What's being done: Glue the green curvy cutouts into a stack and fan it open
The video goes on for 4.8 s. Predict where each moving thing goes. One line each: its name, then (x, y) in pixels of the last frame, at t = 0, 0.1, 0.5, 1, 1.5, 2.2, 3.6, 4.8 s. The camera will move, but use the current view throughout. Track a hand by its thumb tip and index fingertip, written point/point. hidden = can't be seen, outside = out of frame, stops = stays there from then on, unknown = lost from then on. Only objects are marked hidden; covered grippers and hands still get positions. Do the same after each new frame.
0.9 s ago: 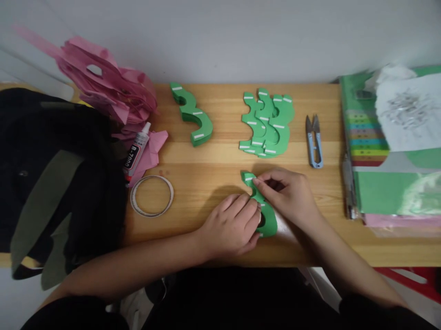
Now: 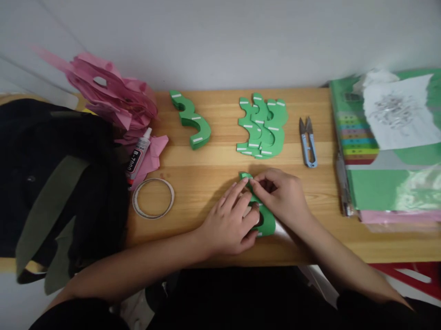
left hand: (256, 231)/(256, 209) (256, 231)/(256, 210) (256, 230)/(255, 212) (257, 231)/(256, 207) (264, 233)/(257, 187) (270, 235)/(263, 192) (265, 239)/(266, 224) (239, 216)/(254, 195)
right hand: (252, 181)/(254, 187) (252, 181)/(254, 187) (251, 180)/(254, 179) (254, 178)/(255, 179) (256, 177)/(256, 178) (262, 176)/(259, 179) (263, 174)/(259, 180) (262, 186)/(253, 178)

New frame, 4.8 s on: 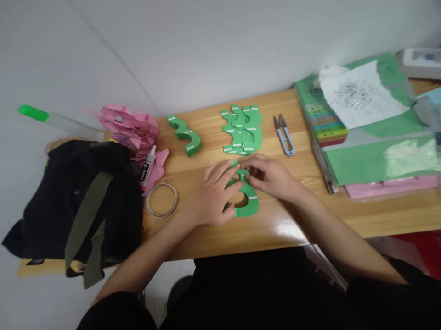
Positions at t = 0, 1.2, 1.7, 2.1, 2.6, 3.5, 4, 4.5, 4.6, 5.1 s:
left hand: (232, 205)/(242, 186) (243, 215)/(239, 183) (243, 213)/(239, 183) (243, 211)/(239, 183) (243, 215)/(239, 183) (248, 233)/(250, 210) (248, 231)/(250, 209) (248, 231)/(249, 210) (248, 232)/(250, 210) (243, 220)/(250, 211)
right hand: (248, 176)/(240, 171) (245, 179)/(240, 176) (244, 179)/(242, 176) (242, 176)/(242, 173) (248, 173)/(249, 172) (254, 203)/(248, 205) (252, 200)/(249, 200) (251, 200)/(252, 201) (254, 198)/(255, 205) (343, 116)/(342, 116)

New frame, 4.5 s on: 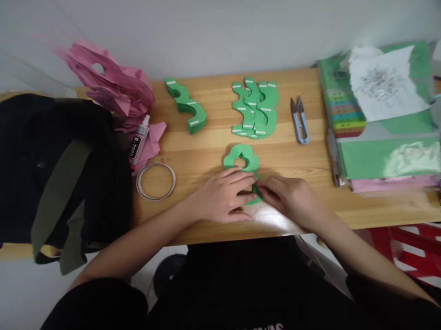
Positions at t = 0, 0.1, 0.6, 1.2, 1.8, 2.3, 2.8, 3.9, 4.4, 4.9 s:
green curvy paper cutout stack: (247, 172) (248, 172) (248, 173) (249, 172) (250, 175) (246, 175) (256, 175) (256, 177) stops
left hand: (255, 220)/(255, 198) (255, 220)/(256, 198) (250, 208)/(256, 199) (249, 209)/(256, 199) (252, 216)/(261, 201) (215, 166)/(224, 177) (247, 188)/(254, 176) (249, 166)/(252, 162) stops
right hand: (261, 188)/(259, 189) (264, 186)/(263, 194) (374, 104)/(371, 105) (403, 66)/(402, 78) (436, 53)/(408, 82) (323, 118)/(317, 113) (270, 143)/(269, 152) (249, 162)/(262, 161) (258, 193)/(280, 202) (254, 188)/(274, 195)

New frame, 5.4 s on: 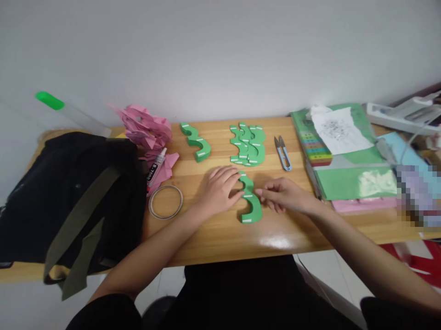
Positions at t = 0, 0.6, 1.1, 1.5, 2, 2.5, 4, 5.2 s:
left hand: (244, 190)/(244, 177) (244, 191)/(241, 187) stops
right hand: (252, 193)/(263, 202) (241, 176)/(242, 179) (240, 176)/(242, 178) (240, 176)/(242, 178) (242, 175)/(242, 179) (240, 176)/(243, 179) (254, 200)/(250, 201) (245, 198)/(248, 198)

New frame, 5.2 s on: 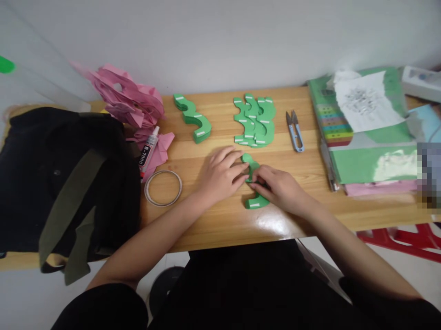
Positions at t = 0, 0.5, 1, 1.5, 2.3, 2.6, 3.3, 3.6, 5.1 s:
right hand: (251, 183)/(254, 183) (252, 181)/(253, 182) (253, 181)/(253, 182) (254, 180)/(252, 181) (251, 180)/(252, 181) (251, 179)/(253, 181) (251, 181)/(252, 182) (255, 182)/(252, 184) (393, 84)/(377, 93)

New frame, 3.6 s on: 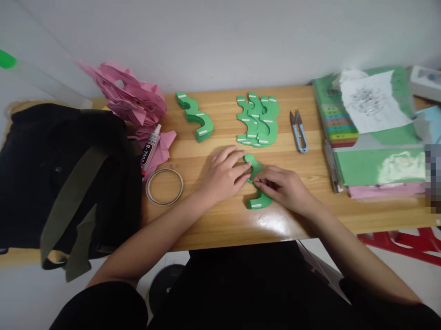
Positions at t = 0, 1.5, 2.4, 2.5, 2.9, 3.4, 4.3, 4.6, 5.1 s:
left hand: (248, 173)/(251, 168) (248, 174)/(251, 169) (248, 175)/(249, 166) (249, 174)/(250, 166) (247, 199)/(252, 167) (243, 198)/(251, 173) (243, 198)/(251, 172) (243, 199)/(251, 173) (246, 202)/(251, 174)
right hand: (257, 182)/(254, 184) (402, 84)/(385, 93) (259, 203)/(256, 206) (257, 210)/(253, 209) (254, 209)/(250, 208) (253, 212)/(250, 213) (253, 211)/(250, 209) (254, 209)/(251, 209) (338, 149)/(337, 154)

